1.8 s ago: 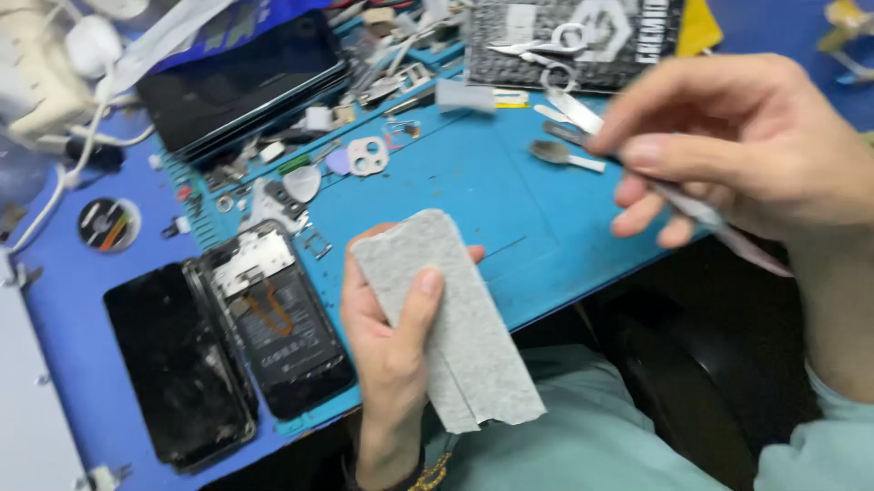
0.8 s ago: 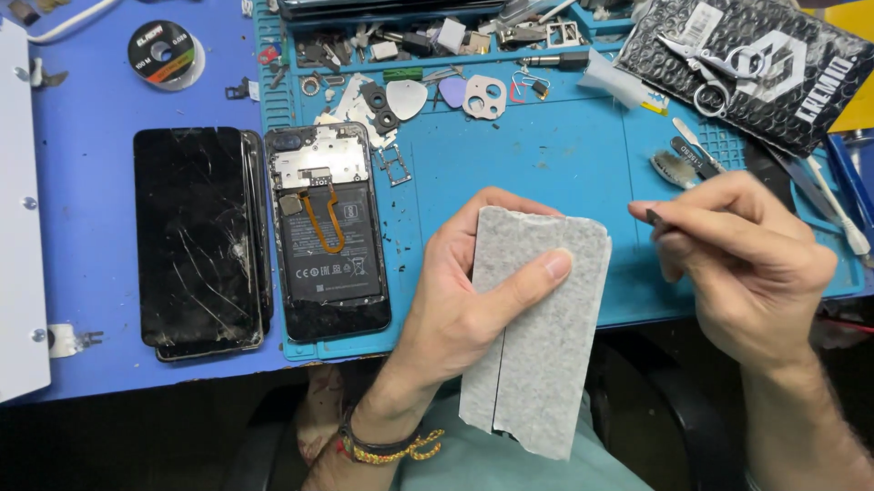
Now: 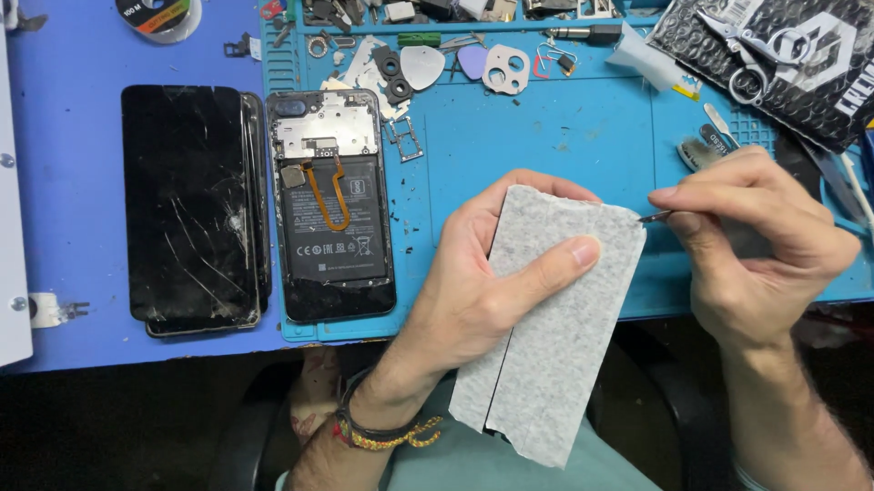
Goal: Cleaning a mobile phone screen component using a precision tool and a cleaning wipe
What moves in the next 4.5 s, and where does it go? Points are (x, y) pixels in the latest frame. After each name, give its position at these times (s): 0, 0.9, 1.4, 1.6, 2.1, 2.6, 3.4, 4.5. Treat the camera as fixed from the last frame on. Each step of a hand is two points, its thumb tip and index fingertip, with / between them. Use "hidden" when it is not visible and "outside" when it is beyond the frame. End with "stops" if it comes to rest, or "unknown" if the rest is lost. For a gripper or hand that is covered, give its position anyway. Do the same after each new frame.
metal scalpel: (664, 215) (655, 221) (659, 215) (663, 222) (743, 221) (653, 239) (646, 257) (623, 250)
left hand: (590, 248)/(586, 214) (591, 238)/(570, 240) (599, 240)/(579, 237) (597, 241)/(579, 238) (599, 243)/(577, 241) (599, 237)/(577, 239) (593, 239)/(571, 241) (580, 226)/(564, 228)
right hand: (671, 199)/(666, 194) (660, 193)/(654, 207) (661, 189)/(662, 199) (674, 186)/(663, 205) (764, 179)/(739, 209) (676, 206)/(655, 221) (705, 213)/(641, 241) (638, 231)/(626, 229)

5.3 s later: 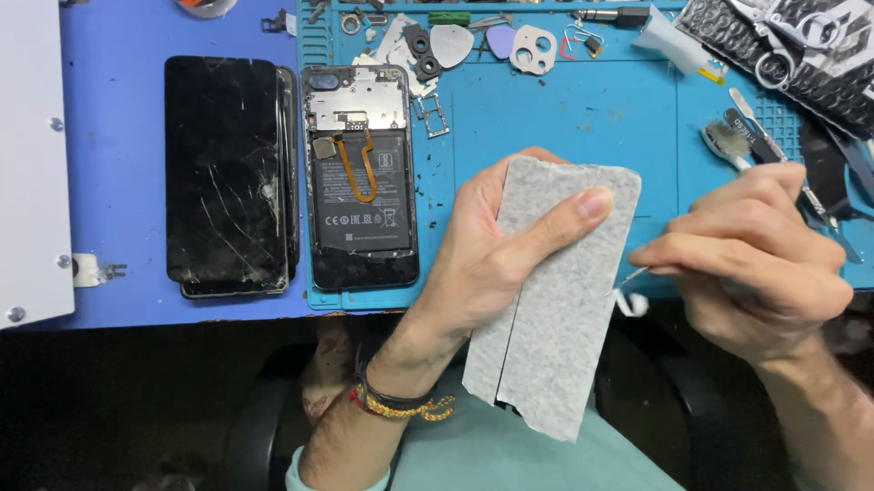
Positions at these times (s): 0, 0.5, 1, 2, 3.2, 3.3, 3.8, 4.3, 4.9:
phone screen covered in white tape: (553, 296) (558, 296) (553, 295) (551, 262) (568, 196) (568, 196) (570, 209) (561, 203) (559, 201)
metal scalpel: (639, 271) (636, 269) (650, 260) (625, 295) (700, 168) (685, 168) (644, 213) (679, 193) (697, 212)
thin curled strip of white tape: (630, 303) (631, 300) (620, 322) (635, 266) (648, 220) (646, 221) (638, 240) (632, 241) (624, 259)
left hand: (600, 200)/(583, 205) (602, 200)/(585, 204) (593, 192)/(570, 199) (559, 186)/(535, 144) (581, 188)/(562, 138) (581, 185)/(563, 139) (576, 193)/(571, 148) (568, 185)/(564, 131) (565, 181)/(564, 140)
right hand: (659, 255)/(641, 249) (654, 250)/(637, 246) (674, 240)/(653, 232) (565, 323)/(561, 316) (707, 153)/(688, 156) (694, 156)/(675, 157) (658, 200)/(641, 197) (689, 182)/(675, 179) (709, 204)/(691, 197)

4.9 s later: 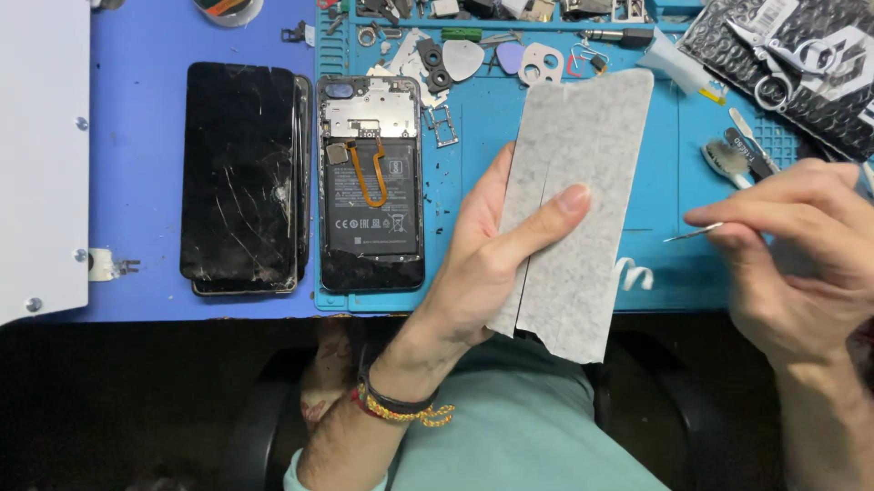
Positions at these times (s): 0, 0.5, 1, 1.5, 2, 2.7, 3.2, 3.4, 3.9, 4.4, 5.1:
phone screen covered in white tape: (571, 215) (564, 213) (577, 215) (571, 208) (565, 201) (546, 193) (536, 174) (544, 173) (567, 158) (586, 205) (586, 205)
metal scalpel: (705, 229) (660, 271) (629, 293) (635, 278) (670, 279) (708, 260) (718, 270) (690, 289) (766, 293) (853, 298) hidden
thin curled strip of white tape: (634, 274) (608, 288) (609, 297) (610, 307) (625, 313) hidden hidden hidden (735, 207) (659, 272) hidden
left hand: (578, 196)/(576, 156) (571, 194)/(572, 163) (582, 200)/(576, 163) (576, 192)/(572, 156) (569, 186)/(567, 155) (552, 174)/(549, 142) (556, 174)/(511, 128) (566, 176)/(516, 138) (587, 213)/(554, 151) (639, 328)/(619, 245) (655, 348)/(676, 333)
right hand: (717, 222)/(699, 214) (669, 257)/(664, 264) (640, 275)/(627, 270) (653, 262)/(636, 249) (683, 262)/(665, 250) (736, 254)/(700, 240) (616, 276)/(632, 290) (623, 284)/(638, 298) (748, 258)/(765, 259) (698, 314)/(709, 317) (641, 339)/(601, 320)

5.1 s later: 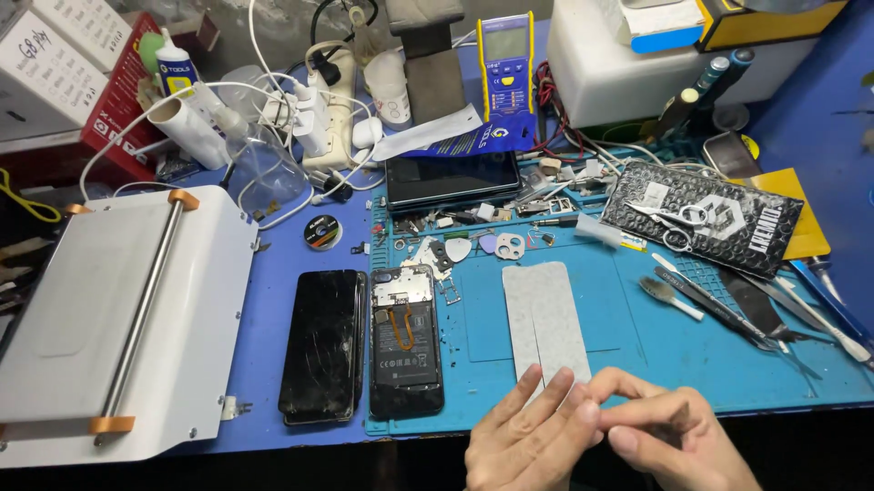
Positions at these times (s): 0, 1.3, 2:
right hand: (615, 436)/(580, 422) (598, 408)/(590, 396) (587, 430)/(586, 413)

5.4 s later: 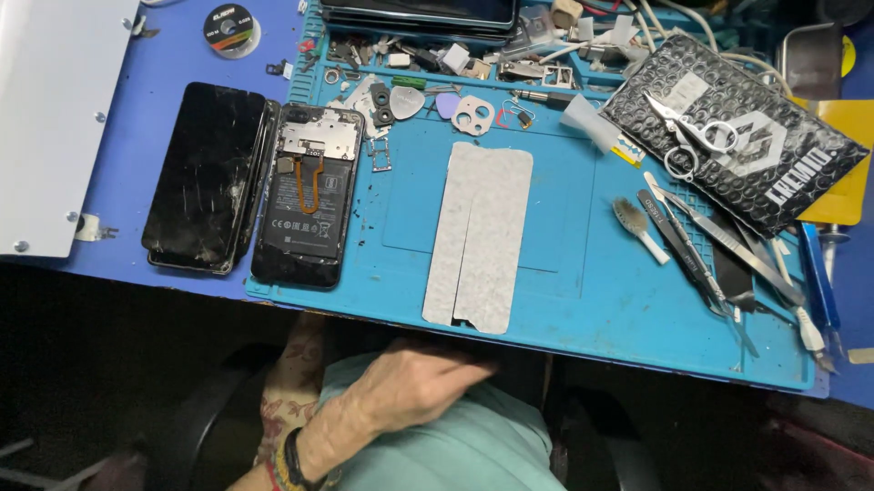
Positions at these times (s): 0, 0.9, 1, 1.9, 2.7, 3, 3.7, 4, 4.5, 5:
phone screen covered in white tape: (478, 239) (478, 239) (478, 239) (478, 239) (478, 239) (478, 239) (495, 271) (489, 268) (487, 264) (484, 261)
white camera lens cover plate: (472, 116) (472, 116) (472, 116) (536, 157) (600, 268) (560, 302) (603, 367) (600, 356) (524, 252) (507, 265)
left hand: (459, 382)/(488, 361) (423, 361)/(432, 352) (394, 394)/(423, 379) (326, 345)/(365, 324) (447, 365)/(458, 304) (449, 343)/(425, 274) (470, 371)/(421, 317) (475, 330)/(476, 325) (495, 349)/(524, 328) (479, 344)/(509, 332)

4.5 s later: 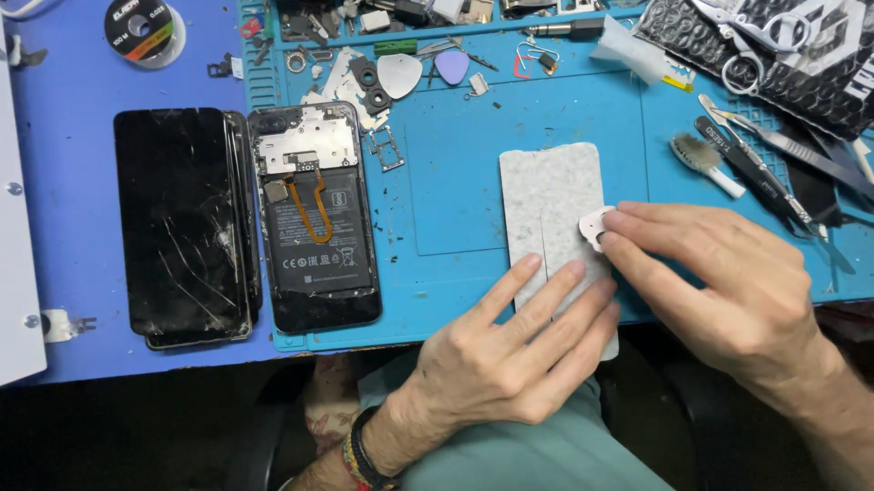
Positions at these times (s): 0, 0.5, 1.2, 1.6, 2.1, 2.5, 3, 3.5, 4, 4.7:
phone screen covered in white tape: (559, 254) (553, 250) (553, 253) (556, 255) (554, 257) (571, 281) (559, 268) (559, 260) stops
white camera lens cover plate: (598, 228) (584, 249) (579, 261) (583, 261) (574, 165) (592, 172) (589, 220) (596, 293) (577, 172) (586, 205)
left hand: (597, 350)/(618, 315) (574, 347)/(598, 322) (574, 350)/(586, 343) (575, 353)/(588, 346) (576, 353)/(589, 348) (579, 367)/(598, 365) (570, 357)/(590, 353) (576, 354)/(592, 343) stops
right hand: (633, 255)/(611, 242) (629, 296)/(587, 263) (633, 296)/(585, 264) (634, 298)/(590, 267) (616, 210)/(582, 193) (620, 216)/(589, 195) (627, 260)/(589, 230) (643, 318)/(601, 292) (622, 222)/(589, 203) (630, 253)/(592, 230)

